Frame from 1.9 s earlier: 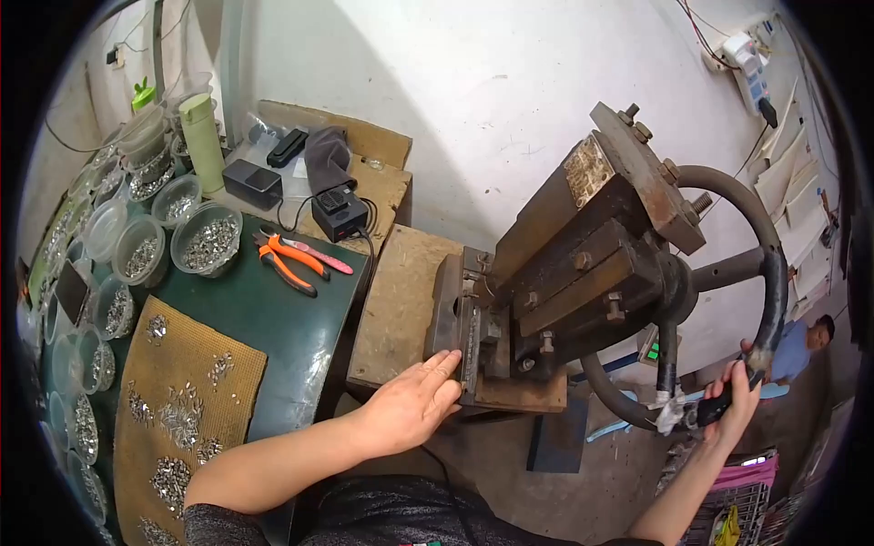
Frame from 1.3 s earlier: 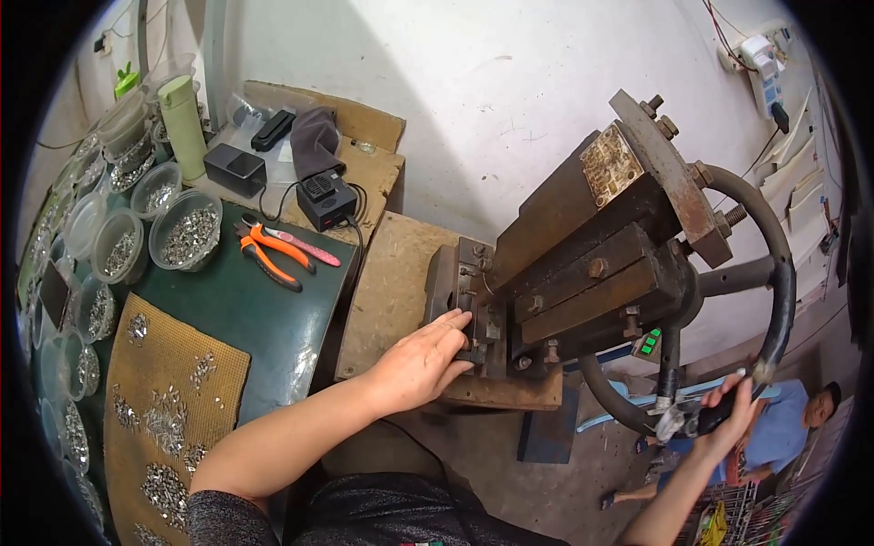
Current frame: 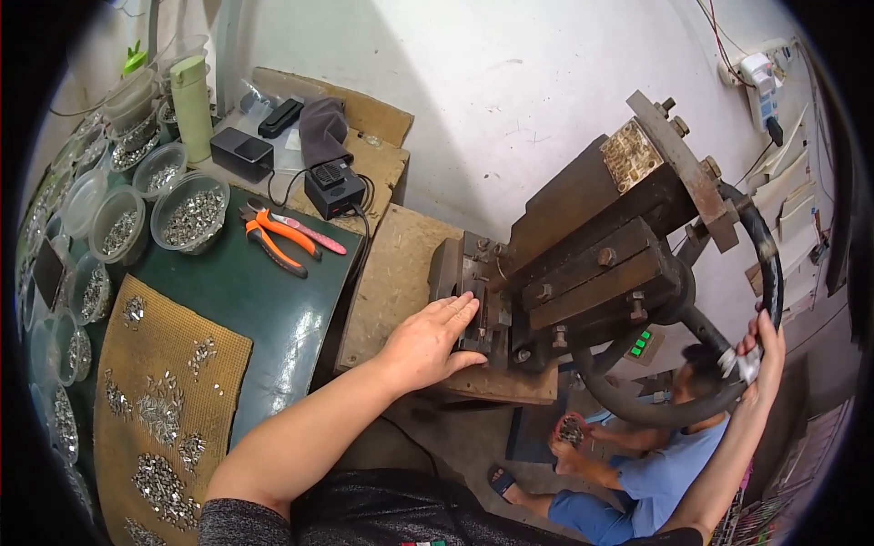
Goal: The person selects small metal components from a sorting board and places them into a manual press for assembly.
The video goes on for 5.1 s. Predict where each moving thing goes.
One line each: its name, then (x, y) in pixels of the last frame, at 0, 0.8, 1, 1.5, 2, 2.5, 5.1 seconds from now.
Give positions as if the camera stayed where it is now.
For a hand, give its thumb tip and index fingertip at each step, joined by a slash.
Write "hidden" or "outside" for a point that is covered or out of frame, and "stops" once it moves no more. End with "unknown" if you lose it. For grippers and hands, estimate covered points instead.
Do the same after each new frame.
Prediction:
long hinged steel jig: (481, 325) (466, 330) (479, 332) (459, 311) (269, 472) outside (240, 522)
left hand: (480, 359)/(472, 300) (472, 358)/(467, 296) (481, 361)/(480, 299) (449, 325)/(435, 312) (219, 467)/(225, 475) outside (244, 541)/(229, 541)
right hand: (763, 312)/(759, 305) (769, 315)/(761, 313) (701, 401)/(712, 393) (742, 346)/(741, 330) (382, 500)/(377, 476) outside (256, 476)/(235, 464)

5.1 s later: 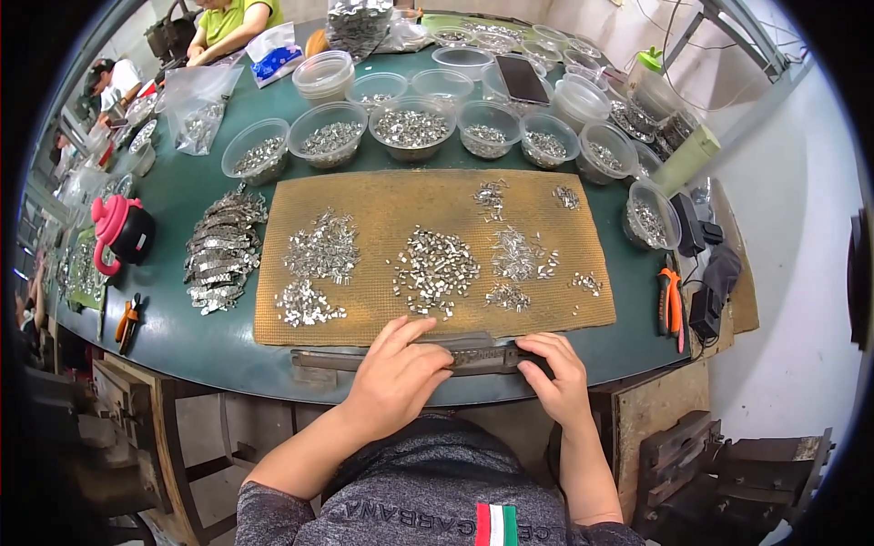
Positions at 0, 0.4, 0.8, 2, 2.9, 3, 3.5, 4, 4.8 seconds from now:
long hinged steel jig: (444, 360) (430, 366) (416, 364) stops
assembled metal watch band: (471, 358) (344, 320) (194, 251) hidden hidden hidden hidden hidden hidden
left hand: (438, 372)/(441, 360) (336, 323)/(329, 306) (194, 256)/(190, 244) (375, 370)/(380, 355) (259, 227)/(262, 217) (263, 222)/(270, 215) (261, 245)/(267, 230) (337, 321)/(352, 306) (476, 373)/(465, 385)
right hand: (516, 367)/(520, 344) (529, 368)/(530, 353) (522, 363)/(523, 349) (556, 251)/(554, 249) (561, 331)/(563, 328) (554, 327)/(557, 323) (549, 330)/(549, 322) (514, 331)/(521, 326) (485, 395)/(487, 386)

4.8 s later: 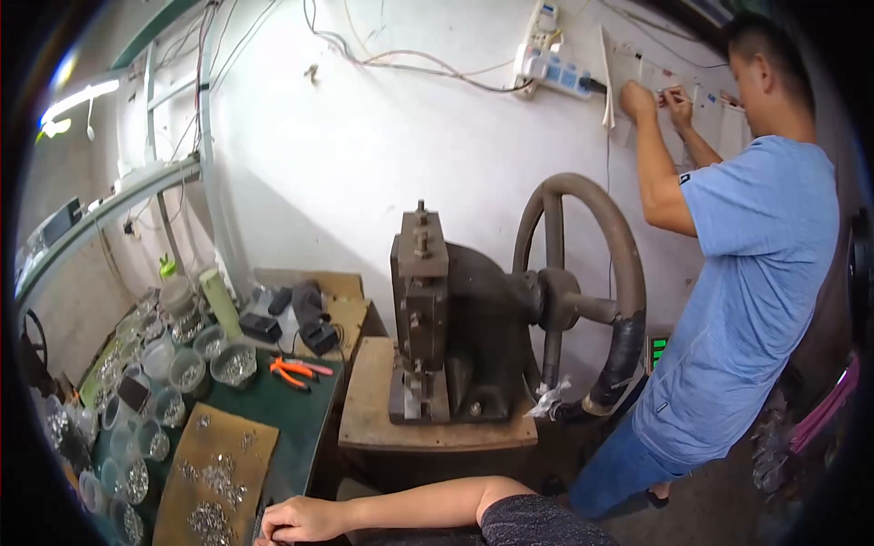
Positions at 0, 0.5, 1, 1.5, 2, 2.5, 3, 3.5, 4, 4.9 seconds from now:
long hinged steel jig: (261, 519) (254, 535) outside outside (240, 540) (217, 505) stops
left hand: (268, 538)/outside outside outside outside outside (236, 522)/(225, 512) (254, 468)/(250, 460) (266, 457)/(265, 450) (254, 517)/(247, 513) (276, 528)/(265, 524)
right hand: (276, 540)/(273, 536) (277, 505)/(270, 500) (280, 519)/(270, 516) (281, 516)/(269, 514) (276, 495)/(268, 489) (276, 452)/(272, 449) (275, 453)/(272, 449) (279, 443)/(276, 440) (278, 453)/(274, 448) (274, 487)/(265, 484)

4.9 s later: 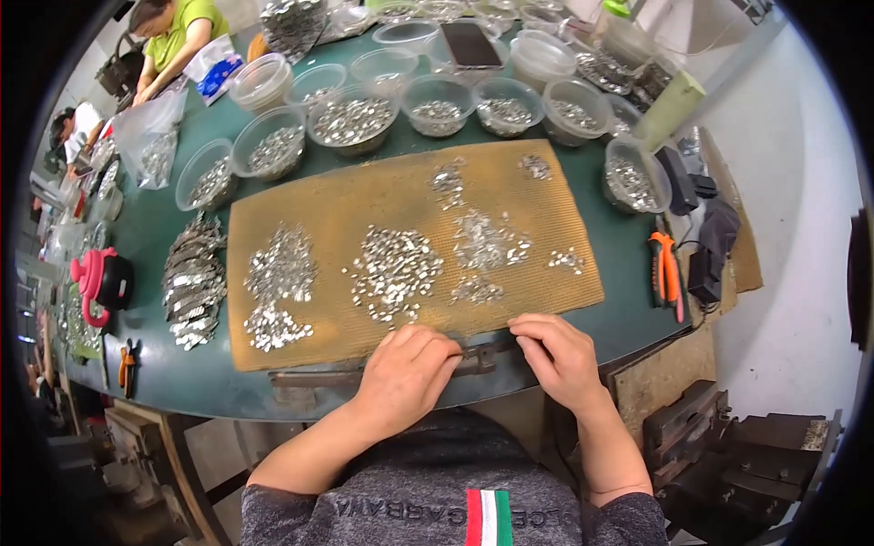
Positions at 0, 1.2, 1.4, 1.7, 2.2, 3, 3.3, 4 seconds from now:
long hinged steel jig: (464, 362) (475, 355) (475, 356) (469, 359) (423, 363) (419, 364) (397, 370) (382, 378)
left hand: (453, 365)/(452, 353) (457, 367)/(459, 348) (456, 367)/(458, 347) (451, 369)/(454, 351) (404, 366)/(404, 348) (383, 388)/(379, 369) outside/(223, 513) (131, 512)/(111, 501)
right hand: (517, 340)/(517, 329) (579, 282)/(582, 278) (582, 284)/(582, 277) (573, 287)/(571, 281) (516, 331)/(519, 321) (454, 368)/(451, 356) (455, 362)/(457, 347) (313, 350)/(286, 336)

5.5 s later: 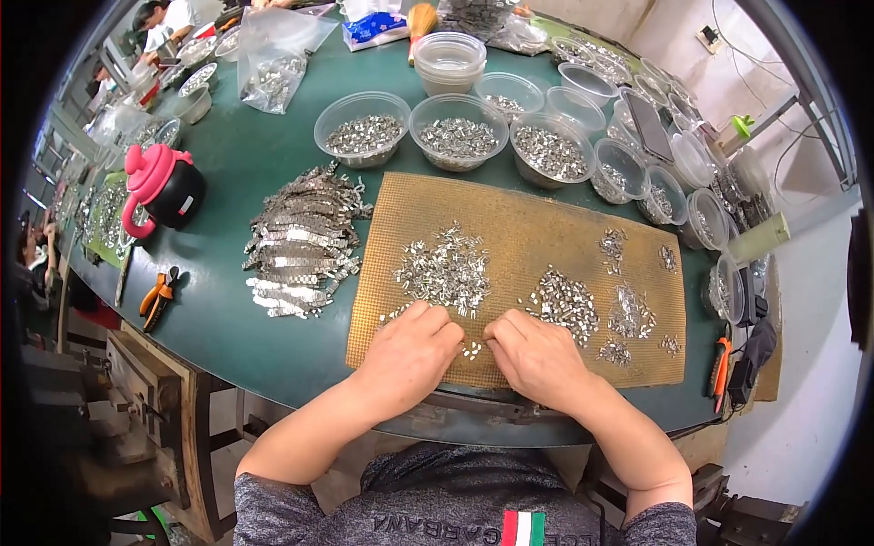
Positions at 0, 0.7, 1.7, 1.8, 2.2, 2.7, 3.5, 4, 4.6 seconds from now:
left hand: (456, 351)/(455, 342) (465, 340)/(458, 336) (459, 371)/(455, 368) (458, 372)/(454, 369) (449, 374)/(454, 366) (457, 371)/(459, 365) (540, 406)/(541, 398) (567, 415)/(576, 408) (452, 370)/(454, 362)
right hand: (493, 343)/(498, 339) (589, 405)/(594, 398) (538, 379)/(535, 370) (511, 368)/(508, 358) (483, 350)/(488, 343) (556, 368)/(562, 364) (596, 416)/(600, 408) (593, 413)/(600, 405) (579, 411)/(590, 404)

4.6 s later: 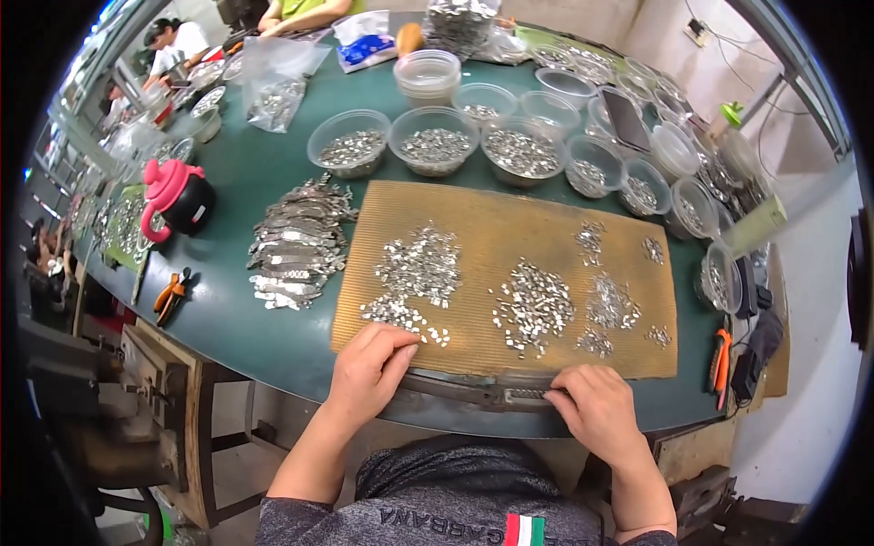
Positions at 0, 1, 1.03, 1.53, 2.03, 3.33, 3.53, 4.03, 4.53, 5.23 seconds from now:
left hand: (414, 349)/(415, 341) (425, 343)/(429, 336) (424, 344)/(429, 338) (426, 347)/(426, 342) (423, 351)/(422, 344) (456, 367)/(455, 359) (504, 394)/(504, 385) (517, 401)/(523, 391) (402, 353)/(401, 345) (418, 342)/(418, 334)
right hand: (547, 396)/(557, 388) (480, 342)/(484, 336) (492, 346)/(495, 340) (547, 400)/(546, 392) (543, 399)/(543, 393) (545, 402)/(546, 391) (545, 402)/(546, 393) (542, 398)/(548, 389) (503, 379)/(505, 372) (447, 350)/(446, 340)

